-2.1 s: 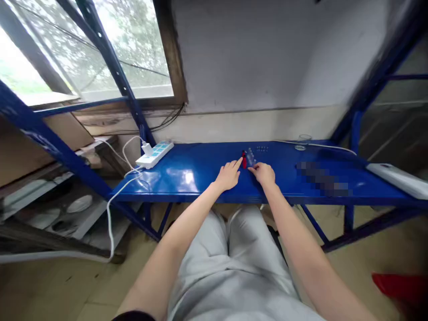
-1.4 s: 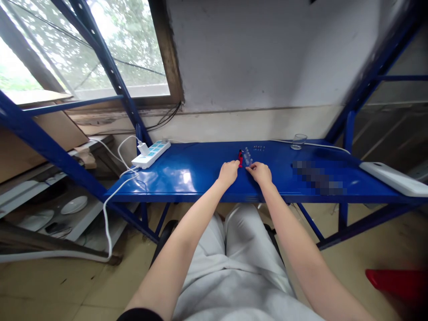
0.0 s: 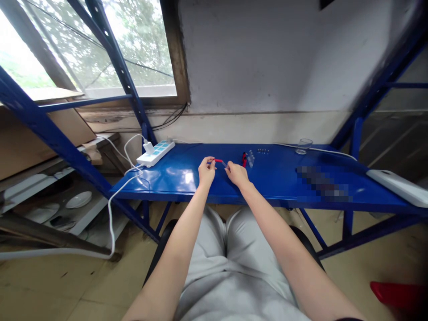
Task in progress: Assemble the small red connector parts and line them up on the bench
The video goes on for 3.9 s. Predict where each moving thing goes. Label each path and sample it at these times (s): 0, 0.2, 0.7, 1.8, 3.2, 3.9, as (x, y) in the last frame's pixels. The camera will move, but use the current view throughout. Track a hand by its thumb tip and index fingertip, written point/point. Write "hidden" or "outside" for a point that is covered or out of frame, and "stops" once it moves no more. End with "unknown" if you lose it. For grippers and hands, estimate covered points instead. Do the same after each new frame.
red connector sleeve: (219, 161) (218, 161) (220, 163) (226, 165) (207, 155) (205, 158)
left hand: (214, 161)/(215, 159) (215, 162)/(216, 158) (217, 163)/(218, 158) (223, 166)/(222, 165) (209, 160)/(208, 161) (207, 163)/(205, 165)

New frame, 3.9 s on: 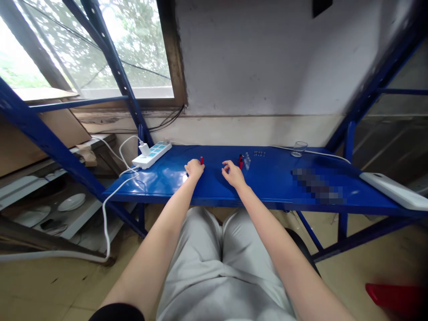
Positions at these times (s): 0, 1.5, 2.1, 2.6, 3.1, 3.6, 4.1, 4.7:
red connector sleeve: (241, 165) (241, 165) (240, 163) (238, 168) (229, 167) (225, 173) (223, 172) (226, 168)
clear connector insert: hidden (248, 166) (247, 166) (247, 167) (248, 165) (239, 165) (237, 165) (232, 169)
left hand: (203, 166)/(201, 167) (240, 172)/(242, 158) (238, 168)/(239, 166) (234, 170)/(235, 172) (224, 170)/(224, 170) (215, 169)/(217, 165) (223, 171)/(223, 172) (221, 168)/(221, 167)
right hand: (224, 170)/(222, 165) (251, 171)/(253, 168) (246, 170)/(249, 169) (246, 169)/(248, 169) (246, 169)/(247, 170) (237, 170)/(237, 171) (237, 170)/(237, 172) (234, 172)/(234, 173)

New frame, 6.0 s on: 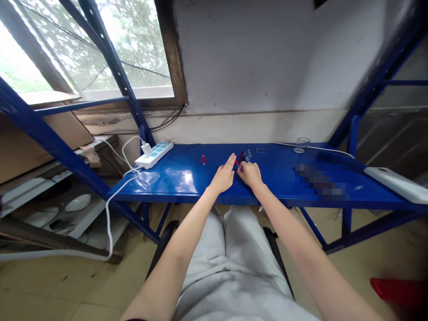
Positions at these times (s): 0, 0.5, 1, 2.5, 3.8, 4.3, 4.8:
red connector sleeve: (237, 163) (236, 164) (233, 164) (229, 168) (223, 166) (225, 165) (229, 164)
clear connector insert: (239, 166) (239, 167) (237, 168) (233, 170) (231, 166) (231, 166) (235, 164)
left hand: (232, 172)/(237, 156) (231, 171)/(237, 157) (229, 168)/(232, 160) (228, 169)/(228, 168) (220, 163)/(217, 164) (222, 163)/(220, 164) (226, 165)/(224, 164)

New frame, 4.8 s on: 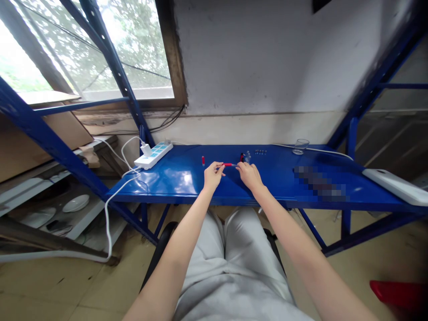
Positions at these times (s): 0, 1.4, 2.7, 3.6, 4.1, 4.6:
red connector sleeve: (228, 165) (228, 159) (207, 159) stops
clear connector insert: (234, 165) (226, 162) (208, 164) stops
left hand: (225, 166)/(224, 165) (199, 161)/(200, 162) (197, 166)/(198, 166) (240, 168)/(245, 154) (238, 165)/(242, 161) (236, 167)/(235, 165)
right hand: (238, 167)/(237, 168) (226, 161)/(227, 159) (207, 165)/(208, 165) (253, 165)/(254, 160) (248, 167)/(249, 165) (246, 165)/(248, 165)

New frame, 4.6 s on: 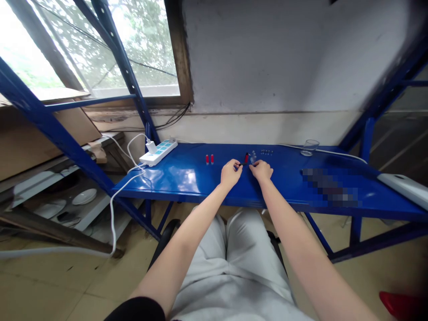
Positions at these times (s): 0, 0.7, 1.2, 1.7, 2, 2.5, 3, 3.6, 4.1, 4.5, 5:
black connector sleeve: (241, 164) (238, 164) (241, 164) (239, 163) (241, 163) (243, 164) (243, 165) (241, 166) (233, 163) (217, 160) (217, 160)
clear connector insert: (251, 163) (246, 165) (246, 165) (245, 165) (245, 166) (246, 167) (245, 167) (244, 168) (232, 167) (217, 164) (216, 164)
left hand: (241, 167)/(240, 165) (237, 165)/(235, 164) (236, 164)/(236, 163) (234, 165)/(234, 163) (237, 164)/(239, 160) (241, 166)/(243, 161) (241, 167)/(241, 164) (240, 167)/(240, 164) (208, 157)/(212, 160) (204, 161)/(208, 163) (202, 162)/(207, 163)
right hand: (251, 165)/(254, 165) (248, 166)/(248, 168) (246, 168)/(247, 170) (247, 168)/(247, 170) (247, 168)/(247, 171) (246, 167)/(247, 169) (245, 167)/(246, 169) (242, 168)/(244, 170) (231, 167)/(234, 169) (217, 164)/(218, 165) (214, 165)/(218, 162)

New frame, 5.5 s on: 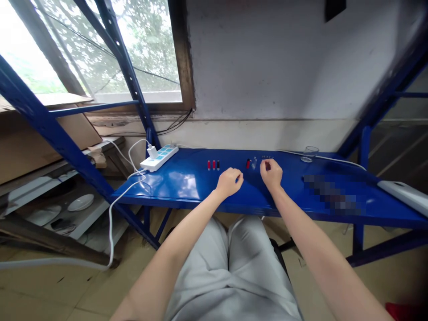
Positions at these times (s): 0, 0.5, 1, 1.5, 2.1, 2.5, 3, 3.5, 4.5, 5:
red connector sleeve: (248, 165) (247, 165) (246, 164) (234, 167) (235, 168) (238, 170) (239, 171) stops
clear connector insert: (254, 166) (254, 166) (254, 166) (252, 166) (248, 164) (245, 171) (247, 170) (247, 171) (245, 175) (245, 176)
left hand: (241, 175)/(243, 177) (244, 171)/(249, 158) (246, 166)/(247, 166) (231, 169)/(230, 169) (232, 170)/(231, 169) (233, 171)/(233, 170) (234, 171)/(234, 171) (235, 173)/(235, 171) (237, 172)/(237, 169) (239, 173)/(239, 169)
right hand: (264, 162)/(262, 163) (265, 167)/(262, 167) (255, 172)/(252, 169) (251, 171)/(250, 167) (247, 172)/(248, 173) (250, 167)/(251, 169) (253, 166)/(254, 168) (253, 166)/(254, 168) (244, 176)/(243, 175) (243, 178)/(243, 178)

